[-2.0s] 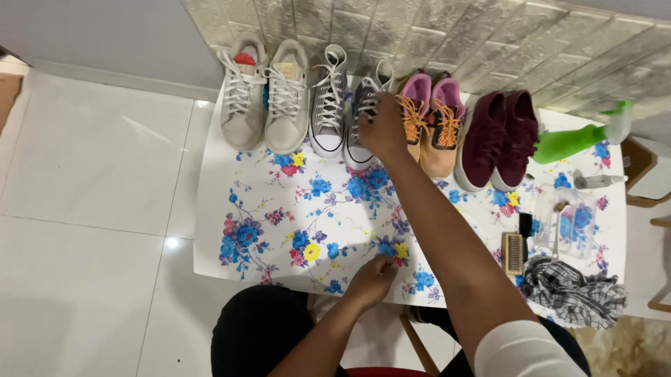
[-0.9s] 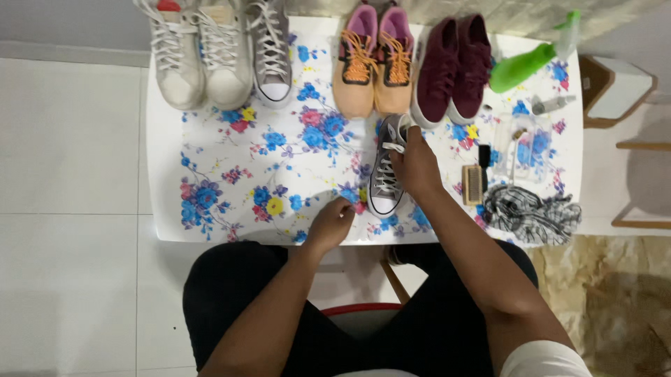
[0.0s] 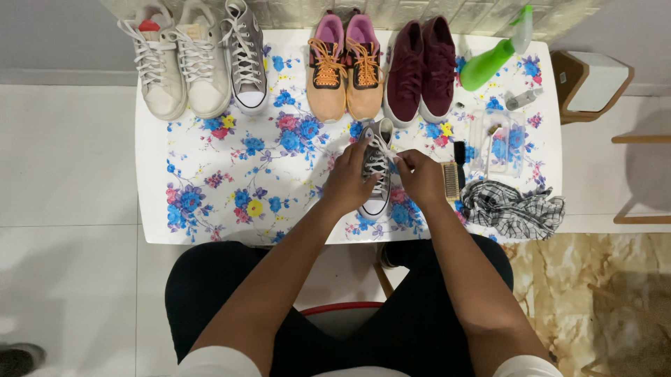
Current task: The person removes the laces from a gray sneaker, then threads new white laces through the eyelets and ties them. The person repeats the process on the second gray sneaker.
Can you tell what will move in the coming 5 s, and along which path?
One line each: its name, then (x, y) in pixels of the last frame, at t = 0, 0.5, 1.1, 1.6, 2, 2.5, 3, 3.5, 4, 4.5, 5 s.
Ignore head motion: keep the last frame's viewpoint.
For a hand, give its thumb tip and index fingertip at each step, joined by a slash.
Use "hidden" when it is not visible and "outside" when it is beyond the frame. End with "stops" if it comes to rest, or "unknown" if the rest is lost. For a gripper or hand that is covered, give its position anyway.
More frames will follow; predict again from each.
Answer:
gray high-top sneaker: (376, 170) (374, 171) (362, 174) (364, 170) (362, 171) (361, 179) (361, 174) stops
white shoelace: (380, 157) (375, 159) (361, 160) (366, 157) (365, 163) (366, 158) (365, 160) (361, 165) (374, 158) (361, 163) (362, 165)
left hand: (373, 172)/(373, 138) (385, 179)/(365, 136) (369, 181)/(351, 143) (371, 179)/(355, 144) (370, 180)/(357, 140) (365, 152)/(363, 151) (359, 167)/(361, 165) (294, 151)/(270, 145) (369, 160)/(381, 138) (345, 155)/(346, 140) (361, 169)/(353, 146)
right hand: (398, 161)/(399, 157) (379, 148)/(382, 141) (366, 153)/(373, 142) (422, 109)/(423, 122) (390, 165)/(399, 147) (374, 152)/(378, 149) (389, 149)/(388, 151) (419, 158)/(453, 153) (377, 157)/(382, 142) (391, 157)/(392, 154) (374, 159)/(377, 152)

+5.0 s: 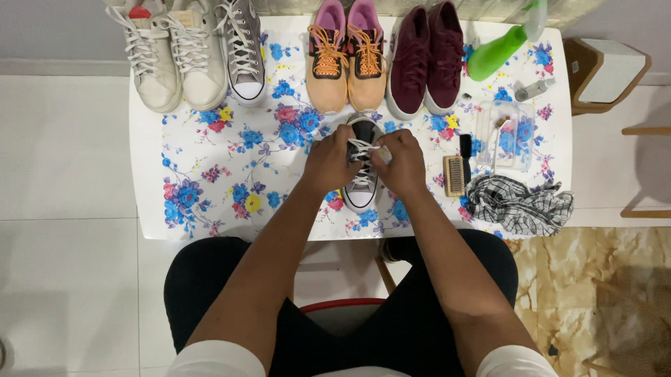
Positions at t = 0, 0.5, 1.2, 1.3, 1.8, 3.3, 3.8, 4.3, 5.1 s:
gray high-top sneaker: (362, 165) (362, 158) (357, 159) (357, 159) (362, 161) (335, 160) stops
white shoelace: (362, 157) (362, 156) (348, 151) (352, 155) (365, 157) (338, 158) (338, 161) (341, 164) (343, 163)
left hand: (360, 162)/(353, 138) (343, 165)/(354, 124) (295, 155)/(289, 146) (307, 165)/(280, 142) (360, 151)/(349, 149) (330, 151)/(329, 140) (336, 157)/(339, 136) (337, 149)/(335, 149) (339, 158)/(333, 157)
right hand: (374, 151)/(377, 144) (352, 185)/(354, 186) (373, 148)/(375, 136) (370, 146)/(374, 141) (383, 148)/(387, 166) (343, 157)/(348, 141) (345, 151)/(350, 138) (354, 145)/(352, 138) (360, 145)/(354, 136)

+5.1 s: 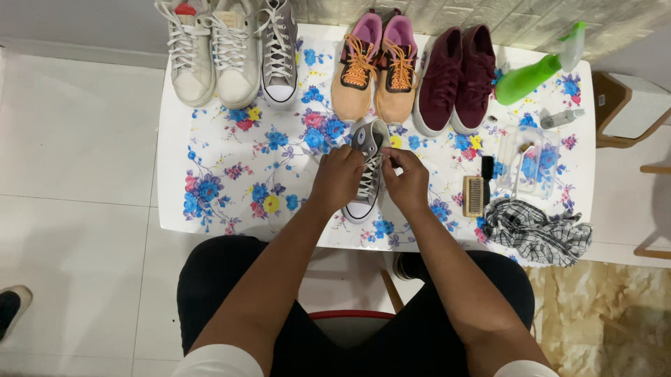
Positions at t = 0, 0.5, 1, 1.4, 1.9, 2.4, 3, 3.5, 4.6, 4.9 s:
white shoelace: (367, 175) (360, 170) (366, 174) (352, 166) (372, 165) (370, 169) (371, 168) (370, 171) (366, 176) (355, 169)
left hand: (364, 169)/(359, 168) (336, 163)/(341, 135) (365, 172)/(360, 158) (300, 146)/(302, 147) (366, 174)/(377, 152) (356, 159)/(352, 145) (363, 161)/(354, 146) (363, 161)/(354, 146) (365, 165)/(364, 163) (329, 157)/(333, 160)
right hand: (387, 159)/(383, 149) (387, 159)/(383, 149) (387, 159)/(383, 149) (388, 158)/(385, 150) (376, 166)/(380, 153) (386, 170)/(385, 167) (393, 165)/(389, 175) (396, 170)/(392, 182) (377, 169)/(375, 155) (378, 171)/(381, 155)

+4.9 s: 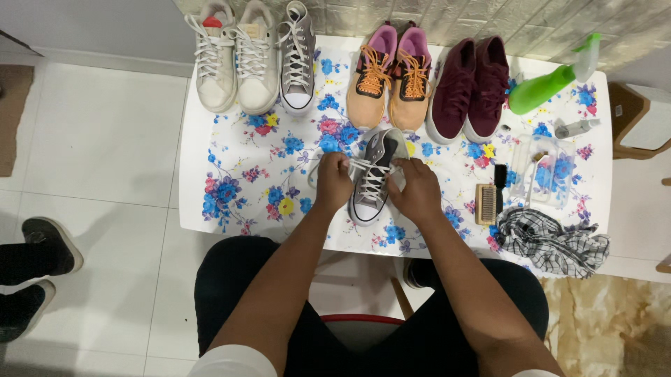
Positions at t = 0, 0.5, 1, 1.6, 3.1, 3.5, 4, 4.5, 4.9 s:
white shoelace: (368, 175) (375, 179) (366, 172) (368, 176) (381, 182) (384, 179) (381, 183) (375, 185) (371, 180)
left hand: (343, 162)/(346, 166) (368, 170)/(371, 164) (321, 152)/(321, 148) (348, 167)/(309, 150) (364, 171)/(363, 174) (364, 172)/(362, 170) (372, 179)/(379, 171) (361, 179)/(365, 178) (364, 188)/(357, 167)
right hand: (391, 177)/(394, 161) (388, 179)/(393, 162) (389, 177)/(394, 162) (390, 179)/(389, 174) (409, 176)/(403, 180) (456, 167)/(451, 168) (396, 187)/(407, 170) (377, 190)/(390, 178) (375, 182)/(381, 175)

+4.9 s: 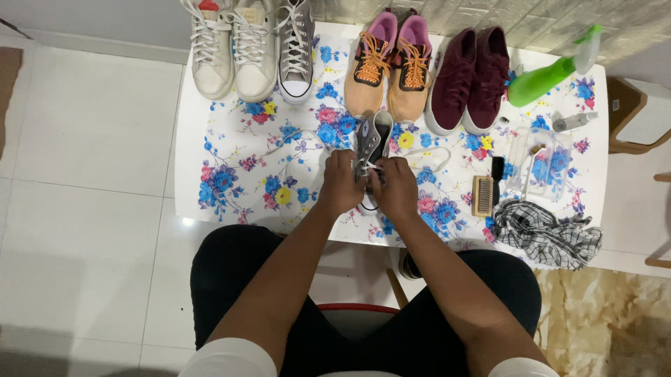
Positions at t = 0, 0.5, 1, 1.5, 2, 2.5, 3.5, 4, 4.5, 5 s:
white shoelace: (369, 169) (377, 170) (378, 171) (372, 172) (376, 172) (383, 170) (380, 173) (368, 169) (374, 172) (367, 172)
left hand: (362, 176)/(356, 155) (367, 178)/(357, 173) (367, 179)/(358, 174) (368, 178)/(358, 164) (368, 178)/(359, 164) (368, 178)/(359, 164) (375, 169)/(378, 161) (350, 161)/(348, 160) (370, 160)/(373, 158) (346, 170)/(338, 150)
right hand: (373, 170)/(379, 163) (403, 175)/(408, 177) (395, 169)/(394, 168) (383, 168)/(383, 161) (387, 173)/(389, 165) (434, 183)/(446, 179) (386, 176)/(391, 170) stops

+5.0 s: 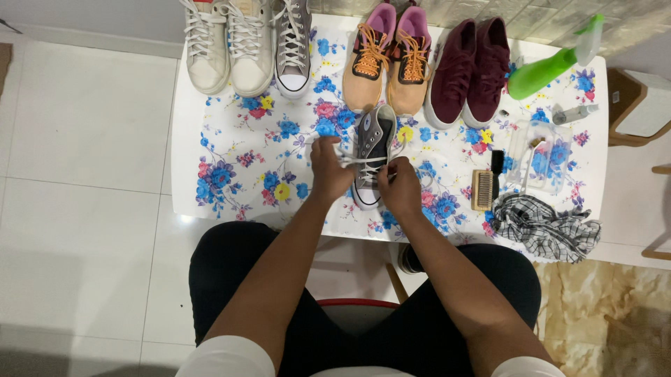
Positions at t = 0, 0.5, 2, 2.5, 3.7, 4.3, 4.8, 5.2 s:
white shoelace: (366, 168) (369, 167) (368, 176) (366, 173) (382, 171) (374, 174) (389, 170) (368, 173)
left hand: (344, 166)/(336, 146) (361, 157)/(355, 158) (373, 185)/(368, 158) stops
right hand: (384, 169)/(389, 168) (382, 168)/(389, 167) (379, 180)/(384, 175) (371, 174)/(376, 172) (407, 177)/(409, 175) (387, 173)/(387, 169) (433, 166)/(435, 166) (378, 169)/(377, 157)

